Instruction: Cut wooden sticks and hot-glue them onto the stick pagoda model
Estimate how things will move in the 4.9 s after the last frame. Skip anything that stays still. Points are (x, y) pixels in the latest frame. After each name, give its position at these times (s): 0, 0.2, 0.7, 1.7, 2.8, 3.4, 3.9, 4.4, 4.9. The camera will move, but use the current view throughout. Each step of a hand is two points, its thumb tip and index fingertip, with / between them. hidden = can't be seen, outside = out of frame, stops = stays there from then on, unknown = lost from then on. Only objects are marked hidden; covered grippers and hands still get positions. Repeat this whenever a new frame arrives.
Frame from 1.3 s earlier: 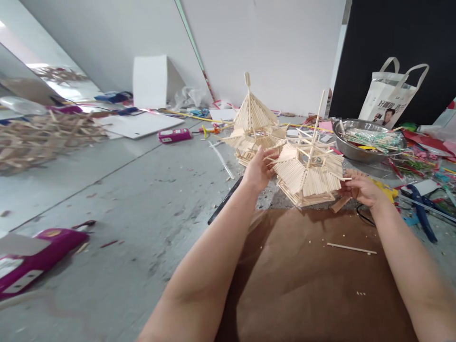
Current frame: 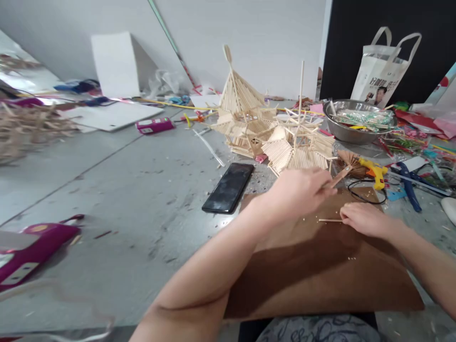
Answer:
thin wooden stick: (335, 220) (326, 202) (290, 129) stops
left hand: (330, 190)/(326, 188) (331, 213)/(325, 208) (282, 144)/(282, 153) (286, 135)/(285, 143) (288, 134)/(287, 142) (287, 135)/(290, 139) stops
right hand: (347, 219)/(348, 224) (347, 208)/(348, 214) (334, 128)/(331, 125) (301, 120)/(302, 124) (299, 123)/(298, 122) stops

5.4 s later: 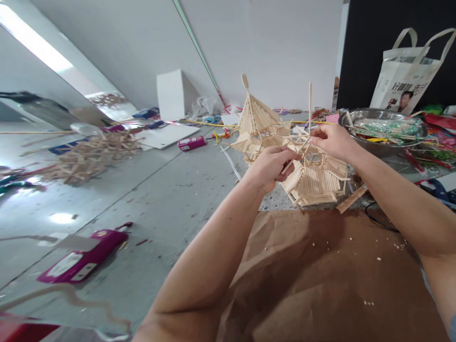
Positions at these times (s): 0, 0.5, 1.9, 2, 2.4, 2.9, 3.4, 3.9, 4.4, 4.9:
thin wooden stick: (304, 146) (312, 151) (348, 189) (348, 187) (349, 188) (351, 189) (349, 183) (348, 192) (356, 200) (344, 185)
blue ratchet cutter: (436, 190) (436, 190) (436, 190) (440, 197) (450, 211) (449, 208) (446, 203) (380, 255) (393, 260) (403, 255)
left hand: (299, 156)/(297, 160) (305, 167)/(307, 171) (337, 200)/(335, 208) (337, 200)/(336, 207) (339, 201)/(337, 208) (338, 203)/(337, 211) (339, 200)/(337, 210) (343, 207)/(342, 220) (353, 216)/(351, 226) (338, 202)/(338, 213)
right hand: (310, 141)/(309, 140) (329, 148)/(327, 145) (397, 189)/(401, 189) (405, 187)/(411, 189) (433, 205)/(451, 212) unknown

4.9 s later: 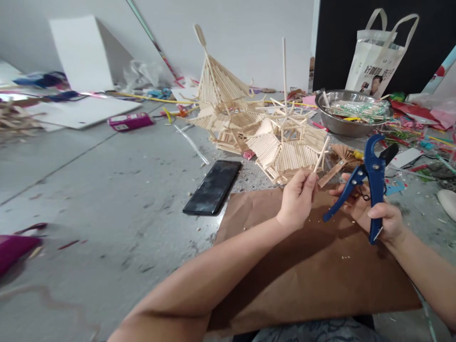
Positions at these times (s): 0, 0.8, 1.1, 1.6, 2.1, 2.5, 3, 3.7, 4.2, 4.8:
thin wooden stick: (321, 157) (337, 168) (338, 170) (338, 170) (339, 171) (338, 170) (337, 170) (338, 168) (342, 174) (343, 174)
blue ratchet cutter: (371, 174) (338, 189) (337, 191) (337, 192) stops
left hand: (316, 173)/(315, 184) (327, 180)/(322, 190) (329, 183)/(328, 190) (330, 186)/(330, 191) (331, 186)/(328, 193) (330, 185)/(323, 189) (327, 184)/(320, 193) (325, 181)/(321, 190) (329, 184)/(322, 194) (333, 186)/(326, 195)
right hand: (367, 211)/(347, 189) (349, 209)/(342, 188) (348, 210)/(341, 191) (348, 211)/(340, 191) (347, 212)/(340, 195) (348, 211)/(341, 196) (345, 212)/(342, 204) (343, 211)/(339, 199) (345, 214)/(338, 192) (345, 214)/(340, 194)

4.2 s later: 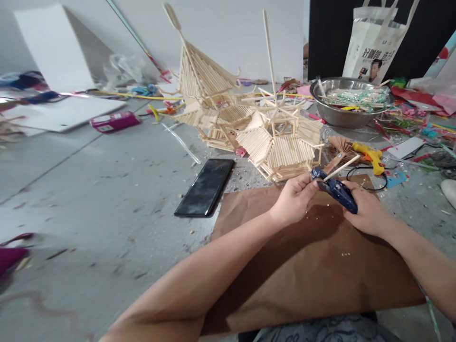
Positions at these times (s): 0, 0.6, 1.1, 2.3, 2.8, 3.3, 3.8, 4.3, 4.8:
thin wooden stick: (339, 169) (340, 169) (340, 169) (323, 191) (313, 183) (307, 181) (308, 172) (309, 161) (276, 111)
blue ratchet cutter: (336, 190) (336, 191) (336, 191) (335, 214) (333, 214) (354, 202) (363, 204) (358, 207) (358, 207)
left hand: (325, 181)/(319, 191) (329, 183)/(322, 193) (324, 183)/(326, 188) (313, 202)/(309, 217) (311, 205)/(305, 220) (292, 196)/(289, 202) (309, 189)/(301, 186) (292, 162)/(285, 180) (271, 119)/(258, 130)
right hand: (344, 210)/(336, 188) (345, 210)/(339, 189) (344, 210)/(344, 199) (342, 234)/(348, 237) (340, 233)/(348, 237) (354, 220)/(354, 214) (365, 220)/(363, 191) (321, 157)/(313, 148) (278, 110)/(274, 112)

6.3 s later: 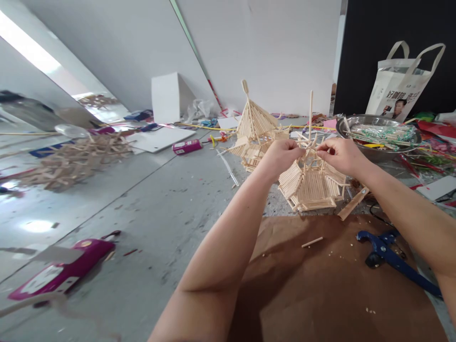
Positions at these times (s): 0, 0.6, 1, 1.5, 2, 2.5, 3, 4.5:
thin wooden stick: (311, 149) (312, 142) (310, 156) (300, 160) (305, 157) (307, 149) (306, 149) (302, 159)
left hand: (304, 151)/(297, 157) (311, 153)/(302, 164) (312, 172)/(306, 179) (308, 167)/(302, 167) (292, 164)/(292, 168) (295, 158)/(297, 157) (297, 158)/(299, 161) (288, 171)/(298, 169)
right hand: (318, 154)/(316, 155) (311, 141)/(305, 147) (309, 137)/(304, 148) (312, 170)/(312, 163) (311, 152)/(313, 158) (316, 147)/(315, 148) (314, 149)/(309, 149) (405, 192)/(407, 201)

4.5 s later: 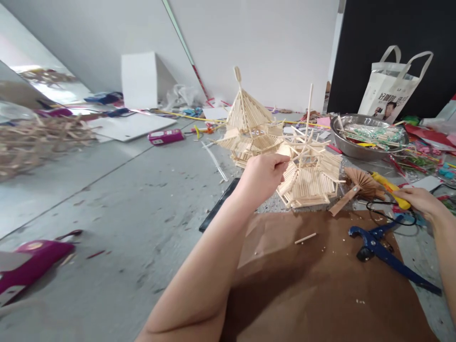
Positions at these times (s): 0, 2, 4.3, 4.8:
thin wooden stick: (297, 155) (290, 142) (290, 147) (292, 146)
yellow hot glue gun: (392, 191) (347, 134) (341, 146) (345, 142)
left hand: (284, 166)/(294, 165) (272, 147)/(269, 157) (273, 147)/(268, 157) (275, 148)/(272, 159)
right hand: (394, 191)/(395, 199) (334, 143)/(336, 150) (328, 162)/(330, 163) unknown

